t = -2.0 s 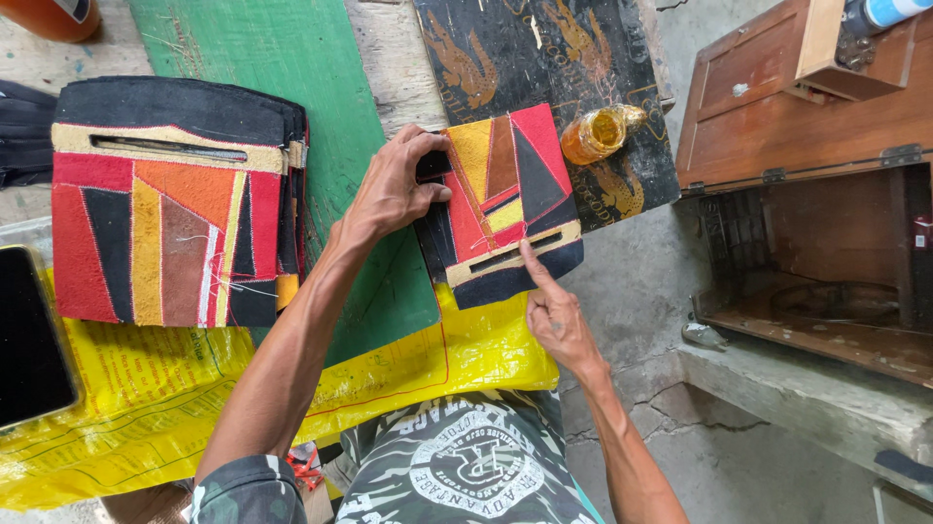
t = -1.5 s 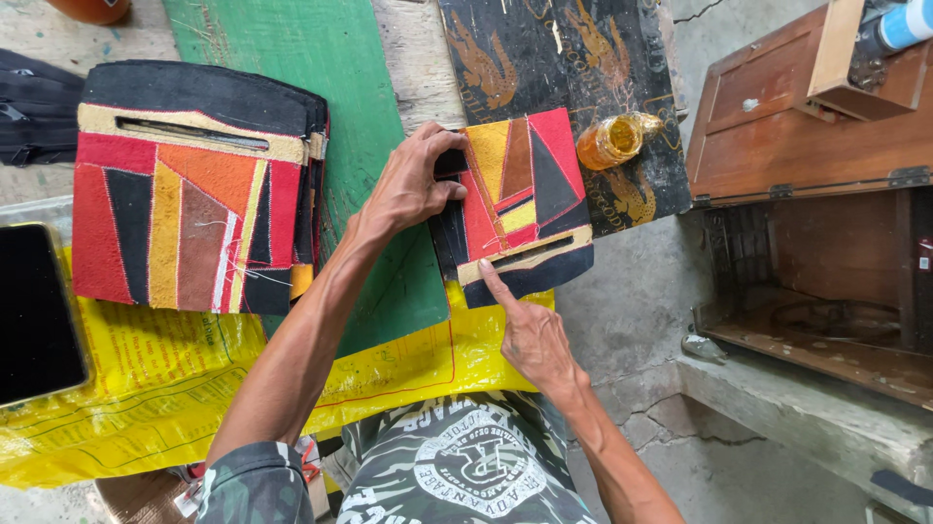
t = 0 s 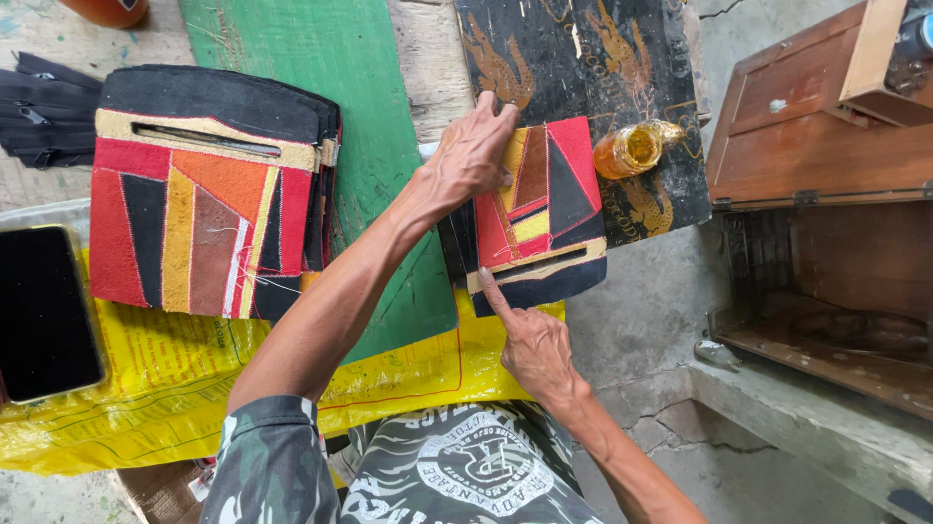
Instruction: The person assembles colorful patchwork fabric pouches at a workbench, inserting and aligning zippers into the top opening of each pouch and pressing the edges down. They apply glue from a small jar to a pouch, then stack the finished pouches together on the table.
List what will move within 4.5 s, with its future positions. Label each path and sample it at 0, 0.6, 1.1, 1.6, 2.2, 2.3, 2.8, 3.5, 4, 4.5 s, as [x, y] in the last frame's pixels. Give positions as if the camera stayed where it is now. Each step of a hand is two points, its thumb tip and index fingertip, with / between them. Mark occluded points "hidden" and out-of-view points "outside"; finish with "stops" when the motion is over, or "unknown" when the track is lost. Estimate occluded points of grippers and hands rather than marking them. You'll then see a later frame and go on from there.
patchwork pouch panel with yellow triangle: [534, 217] [462, 191] [456, 219] [528, 280] stops
left hand: [508, 179]/[511, 122] [468, 206]/[465, 155] [414, 234]/[383, 197] [487, 336]/[485, 288] [493, 336]/[488, 291] [492, 335]/[487, 290] [488, 336]/[483, 292] stops
right hand: [519, 331]/[487, 270] [691, 194]/[664, 152] [689, 184]/[662, 152] [722, 243]/[725, 219] [574, 297]/[589, 222] [573, 297]/[587, 220] [539, 304]/[537, 225] [558, 286]/[571, 218] [505, 302]/[483, 227] [562, 286]/[552, 237]

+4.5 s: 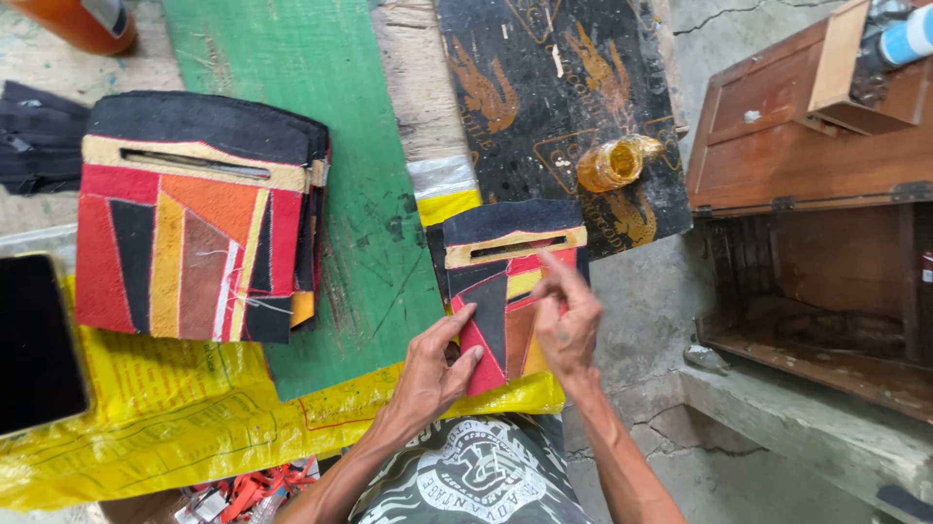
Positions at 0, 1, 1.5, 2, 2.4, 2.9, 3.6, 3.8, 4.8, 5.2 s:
patchwork pouch panel with yellow triangle: [513, 293] [518, 289] [460, 238] [612, 5] [599, 56] [585, 59] stops
patchwork pouch panel with orange triangle: [192, 221] [192, 221] [192, 221] [192, 221] [192, 221] [192, 221] [208, 229] [200, 232] [510, 231] [507, 223]
left hand: [477, 349]/[472, 304] [478, 350]/[471, 306] [469, 192]/[423, 97] outside outside [222, 101]/[191, 27] [134, 256]/[11, 202] [136, 301]/[17, 280] [472, 232]/[465, 210] [469, 204]/[458, 159]
right hand: [551, 298]/[540, 251] [500, 298]/[468, 254] [681, 224]/[729, 181] [656, 175]/[738, 129] [643, 157]/[728, 120] [599, 250]/[616, 226] [259, 179]/[224, 78] [256, 178]/[208, 85] [659, 202]/[636, 164] [652, 192]/[630, 163]

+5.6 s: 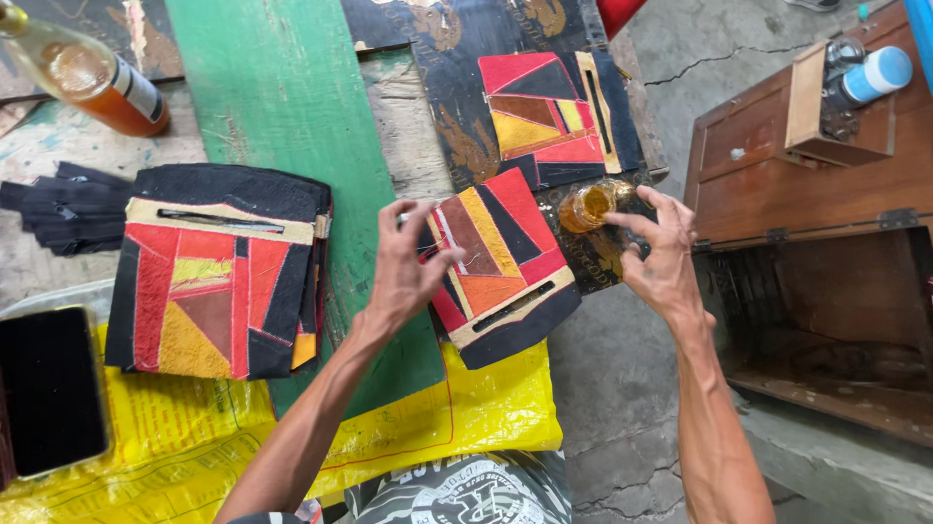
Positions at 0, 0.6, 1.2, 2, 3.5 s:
left hand: [465, 255]/[426, 194] [469, 254]/[447, 215] [466, 254]/[445, 215] [462, 254]/[442, 215] [463, 248]/[446, 207]
right hand: [634, 247]/[610, 219] [556, 354]/[558, 289] [546, 362]/[537, 291] [517, 365]/[495, 308] [505, 377]/[464, 326]

